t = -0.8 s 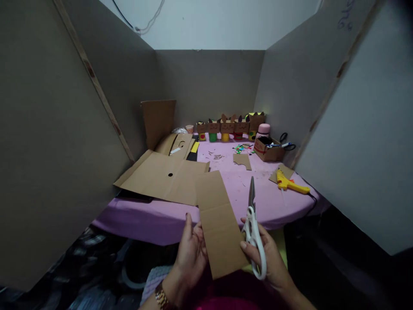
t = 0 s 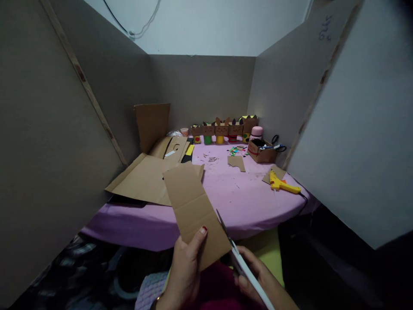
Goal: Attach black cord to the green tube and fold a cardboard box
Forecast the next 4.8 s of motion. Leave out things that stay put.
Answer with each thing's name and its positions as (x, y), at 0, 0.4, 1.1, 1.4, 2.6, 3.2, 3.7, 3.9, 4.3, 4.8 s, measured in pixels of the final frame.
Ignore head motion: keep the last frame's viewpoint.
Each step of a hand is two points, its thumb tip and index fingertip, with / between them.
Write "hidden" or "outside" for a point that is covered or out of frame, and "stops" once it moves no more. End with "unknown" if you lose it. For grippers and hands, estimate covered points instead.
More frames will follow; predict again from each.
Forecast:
rectangular cardboard strip: (196, 214) (194, 214) (193, 215) (192, 216) (209, 226) (215, 234) (211, 231) (206, 225) (207, 230) (195, 223)
white-handled scissors: (239, 257) (235, 256) (234, 259) (233, 258) (236, 239) (247, 235) (247, 234) (250, 233) (261, 222) (241, 196)
left hand: (205, 227)/(204, 219) (204, 227)/(202, 218) (203, 230)/(202, 221) (202, 229)/(201, 219) (218, 240)/(217, 233) (208, 223)/(211, 215) (204, 221)/(207, 212) (200, 220)/(199, 212) (217, 234)/(212, 224) (206, 228)/(202, 223)
right hand: (240, 282)/(227, 253) (239, 285)/(226, 254) (236, 287)/(222, 259) (236, 289)/(223, 257) (229, 263)/(224, 235) (239, 257)/(234, 229) (242, 251)/(237, 229) (242, 246)/(241, 227) (250, 231)/(250, 217) (249, 204)/(245, 196)

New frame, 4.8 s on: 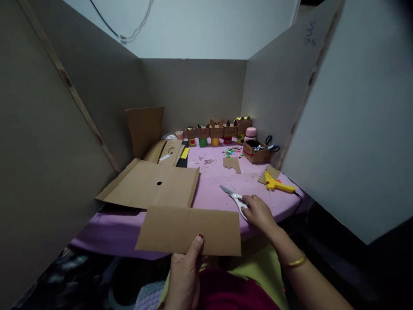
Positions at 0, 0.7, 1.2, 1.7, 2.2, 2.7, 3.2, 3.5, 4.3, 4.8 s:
rectangular cardboard strip: (190, 230) (195, 234) (196, 234) (191, 237) (208, 239) (221, 246) (229, 241) (228, 243) (217, 251) (210, 258)
left hand: (202, 235)/(198, 230) (213, 241)/(206, 229) (212, 243)/(213, 242) (214, 245)/(212, 241) (220, 247)/(228, 253) (204, 273)/(214, 262) (221, 285)/(236, 273) (214, 279)/(229, 268) (208, 221)/(210, 208) (211, 220)/(213, 212)
right hand: (245, 207)/(241, 199) (228, 239)/(226, 230) (226, 243)/(226, 234) (218, 276)/(213, 249) (223, 249)/(222, 241) (232, 221)/(231, 217) (233, 217)/(232, 201) (233, 218)/(232, 202) (228, 219)/(222, 210) (222, 224)/(221, 219)

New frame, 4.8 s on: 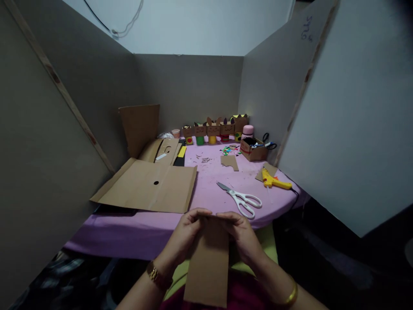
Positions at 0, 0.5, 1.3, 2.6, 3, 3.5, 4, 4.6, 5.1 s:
rectangular cardboard strip: (209, 257) (214, 241) (219, 249) (218, 223) (219, 227) stops
left hand: (209, 219)/(211, 210) (208, 237)/(206, 209) (230, 263)/(212, 218) (213, 252)/(189, 213) (209, 256)/(193, 216) (207, 254)/(192, 217) (213, 258)/(191, 219) (214, 261)/(194, 219) (215, 263)/(194, 219)
right hand: (221, 223)/(219, 218) (227, 234)/(217, 227) (216, 227)/(214, 224) (229, 221)/(228, 212) (236, 214)/(233, 203) (227, 228)/(225, 220) (223, 229)/(226, 220) (237, 217)/(239, 204) (237, 217)/(238, 204)

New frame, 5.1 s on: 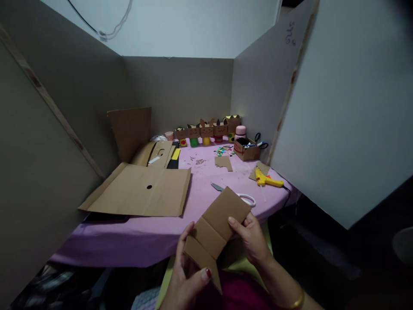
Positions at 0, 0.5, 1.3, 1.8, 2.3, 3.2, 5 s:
rectangular cardboard strip: (214, 231) (213, 231) (206, 225) (208, 230) (210, 230) (204, 225) (173, 272)
left hand: (207, 266)/(188, 223) (207, 264)/(189, 225) (206, 255)/(184, 220) (202, 263)/(182, 218) (204, 266)/(183, 220) (207, 292)/(181, 226) unknown
right hand: (230, 218)/(231, 205) (229, 218)/(231, 206) (232, 215)/(235, 201) (233, 217)/(236, 215) (233, 219)/(235, 212) (232, 228)/(232, 215) (195, 300)/(186, 287)

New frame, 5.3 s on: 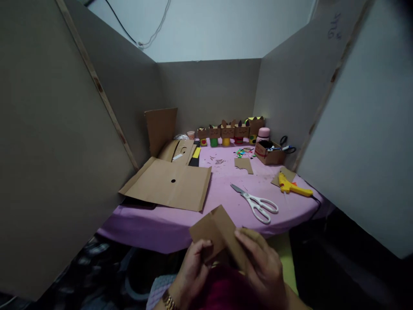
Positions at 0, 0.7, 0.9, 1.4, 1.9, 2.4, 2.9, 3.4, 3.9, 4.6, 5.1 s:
rectangular cardboard strip: (218, 232) (238, 233) (237, 234) (236, 235) (239, 237) (237, 231) (226, 223) (228, 222) (226, 231) (244, 276) (245, 282)
right hand: (241, 252)/(233, 236) (240, 239)/(237, 262) (238, 239)/(236, 264) (248, 234)/(243, 232) (251, 231)/(247, 229) (253, 225)/(248, 212) (240, 235)/(234, 237) (239, 236)/(236, 235) (246, 243)/(242, 244) (246, 257)/(235, 243) (247, 258)/(236, 239)

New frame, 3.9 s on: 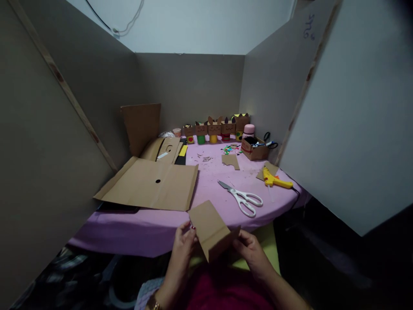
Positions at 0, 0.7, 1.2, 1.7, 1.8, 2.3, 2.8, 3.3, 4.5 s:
rectangular cardboard strip: (212, 231) (228, 275) (230, 281) (233, 266) (232, 261) (227, 250) (219, 234) (217, 225) (212, 203)
left hand: (197, 229)/(195, 224) (220, 252)/(222, 237) (222, 257)/(225, 238) (217, 306)/(214, 232) (220, 303)/(223, 249) (217, 270)/(220, 274) unknown
right hand: (232, 241)/(228, 242) (230, 255)/(220, 242) (232, 256)/(221, 238) (237, 238)/(234, 230) (237, 235)/(235, 228) (237, 234)/(235, 226) (237, 221)/(238, 220) (230, 229)/(230, 237) (230, 220)/(226, 211)

